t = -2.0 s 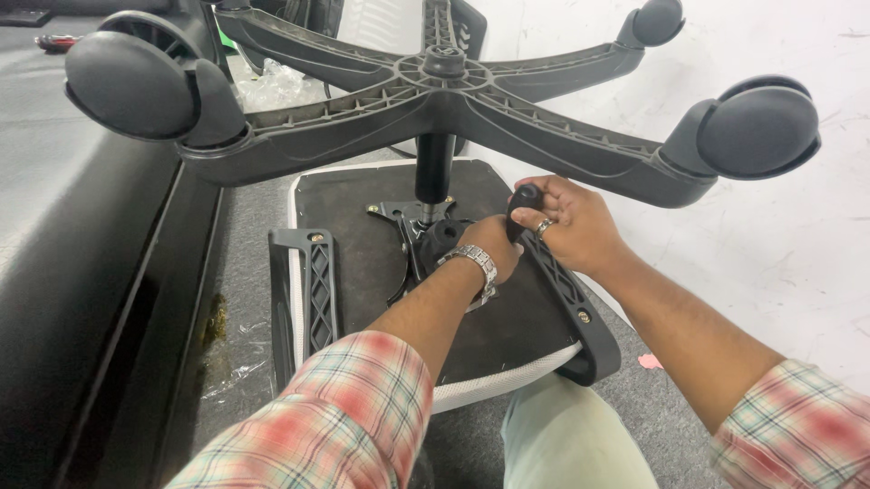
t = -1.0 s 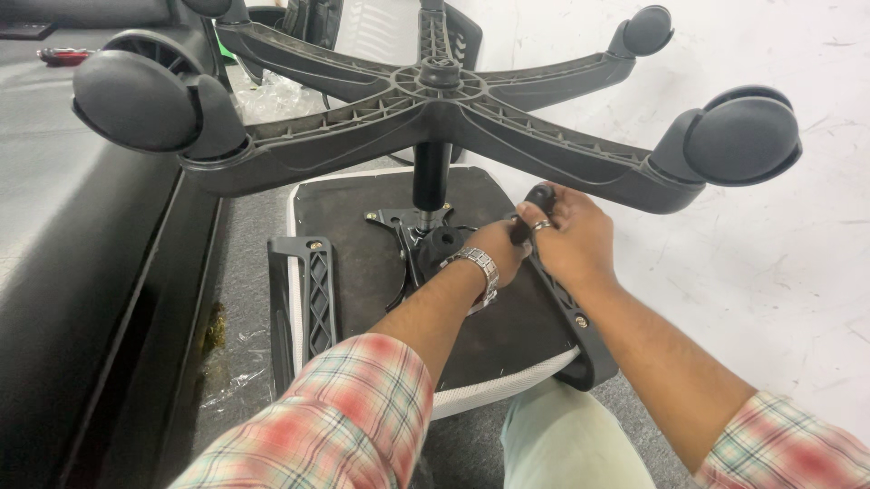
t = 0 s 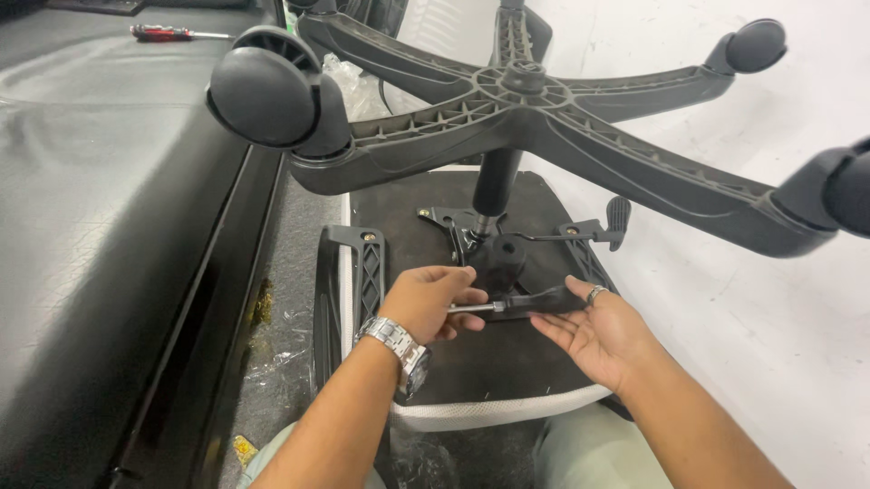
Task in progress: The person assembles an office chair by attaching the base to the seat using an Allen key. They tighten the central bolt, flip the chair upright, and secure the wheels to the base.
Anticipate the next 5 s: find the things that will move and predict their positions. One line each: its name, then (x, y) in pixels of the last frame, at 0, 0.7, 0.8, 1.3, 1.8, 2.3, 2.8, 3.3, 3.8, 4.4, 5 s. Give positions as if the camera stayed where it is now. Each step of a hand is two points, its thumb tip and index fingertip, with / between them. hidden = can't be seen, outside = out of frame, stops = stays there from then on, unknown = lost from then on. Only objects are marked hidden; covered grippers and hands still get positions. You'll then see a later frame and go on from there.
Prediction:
black-handled screwdriver: (517, 304) (462, 280) (460, 277) (434, 289) (377, 312) (351, 225) (349, 233) (373, 219) (337, 191) (284, 93) (343, 97)
left hand: (467, 270)/(473, 279) (403, 249)/(416, 263) (405, 251)/(418, 265) (406, 243)/(414, 259) (381, 281)/(396, 294) (303, 194)/(328, 194) (358, 201)/(370, 209) (409, 191)/(407, 209) (398, 162)/(390, 181) (339, 112)/(328, 125) (350, 41)/(369, 55)
right hand: (574, 281)/(553, 293) (514, 269)/(503, 286) (513, 265)/(499, 279) (516, 303)/(509, 311) (474, 285)/(466, 298) (422, 227)/(410, 240) (394, 280)/(395, 277) (427, 280)/(404, 274) (472, 261)/(430, 257) (461, 179)/(448, 207) (356, 24)/(344, 72)

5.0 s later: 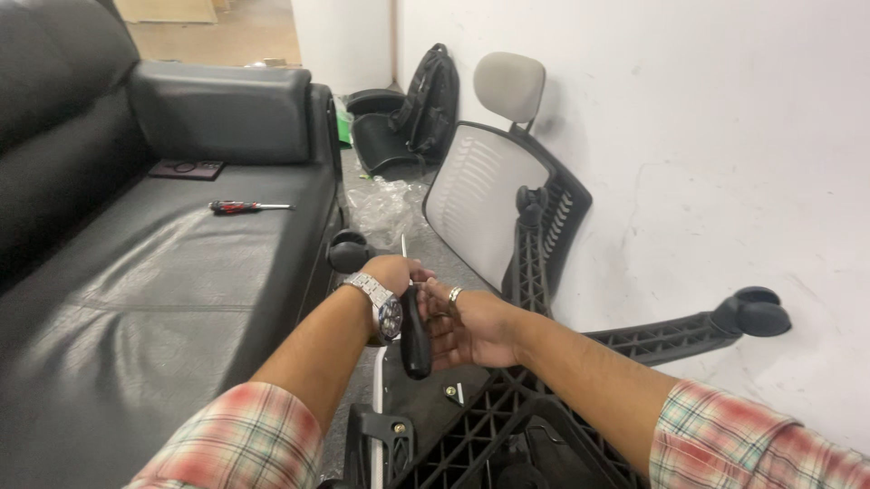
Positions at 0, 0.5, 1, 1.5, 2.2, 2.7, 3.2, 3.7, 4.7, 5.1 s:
black-handled screwdriver: (412, 315) (387, 320) (401, 328) (396, 322) (414, 353) (412, 356) (417, 359) (420, 361) (329, 415) (277, 403)
left hand: (421, 261)/(437, 276) (386, 271)/(403, 272) (392, 281)/(410, 284) (393, 276)/(409, 280) (407, 306)/(426, 311) (408, 308)/(425, 319) (412, 309)/(429, 321) (414, 313)/(434, 321) (320, 366)/(331, 359) (268, 361)/(273, 358)
right hand: (429, 278)/(416, 319) (388, 277)/(357, 312) (398, 290)/(373, 316) (393, 286)/(371, 288) (406, 322)/(389, 327) (404, 330)/(387, 339) (410, 335)/(395, 344) (412, 338)/(405, 346) (312, 396)/(308, 401) (266, 408)/(256, 399)

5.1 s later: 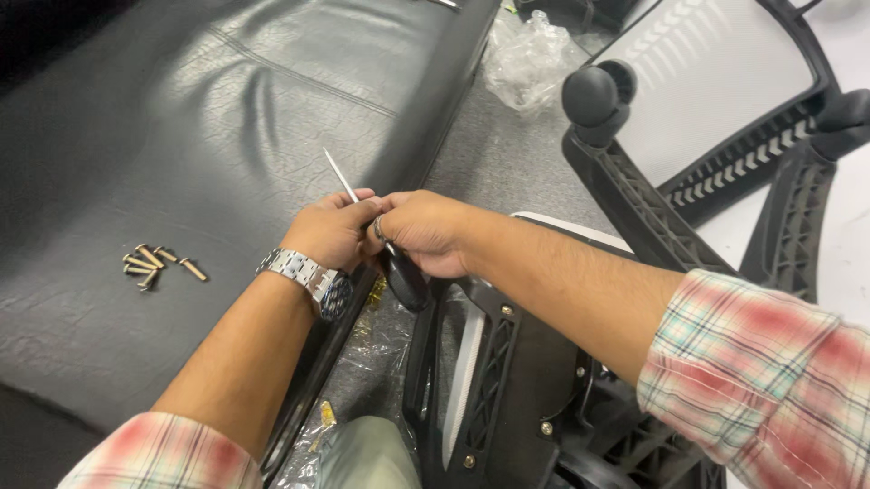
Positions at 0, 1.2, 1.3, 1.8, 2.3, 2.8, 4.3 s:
black-handled screwdriver: (385, 247) (213, 172) (206, 171) (200, 224) stops
left hand: (375, 194)/(377, 191) (250, 141)/(248, 162) (248, 144)/(245, 164) (285, 147)/(284, 177) (452, 179)/(433, 216) (535, 266)/(526, 274) (578, 318)/(576, 292)
right hand: (369, 247)/(359, 233) (255, 148)/(238, 161) (256, 144)/(231, 160) (286, 182)/(294, 174) (457, 248)/(461, 246) (576, 296)/(564, 283) (699, 381)/(692, 376)

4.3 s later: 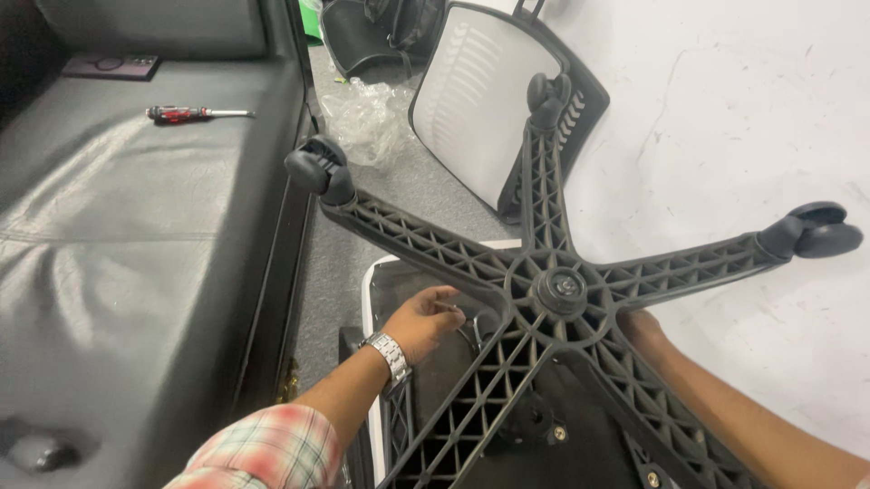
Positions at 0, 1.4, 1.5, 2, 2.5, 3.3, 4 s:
office chair seat with wheeled base: (523, 353) (516, 291) (510, 288) (510, 296) (506, 284) (493, 309) (487, 293)
left hand: (460, 317)/(457, 292) (422, 434)/(390, 437) (421, 437)/(389, 438) outside/(390, 480) (410, 431)/(374, 412) (394, 376)/(354, 372) (365, 450)/(358, 433)
right hand: (610, 313)/(606, 311) (644, 418)/(665, 398) (642, 417)/(674, 395) (633, 447)/(648, 441) (656, 386)/(660, 371) (681, 335)/(661, 338) (731, 387)/(660, 384)

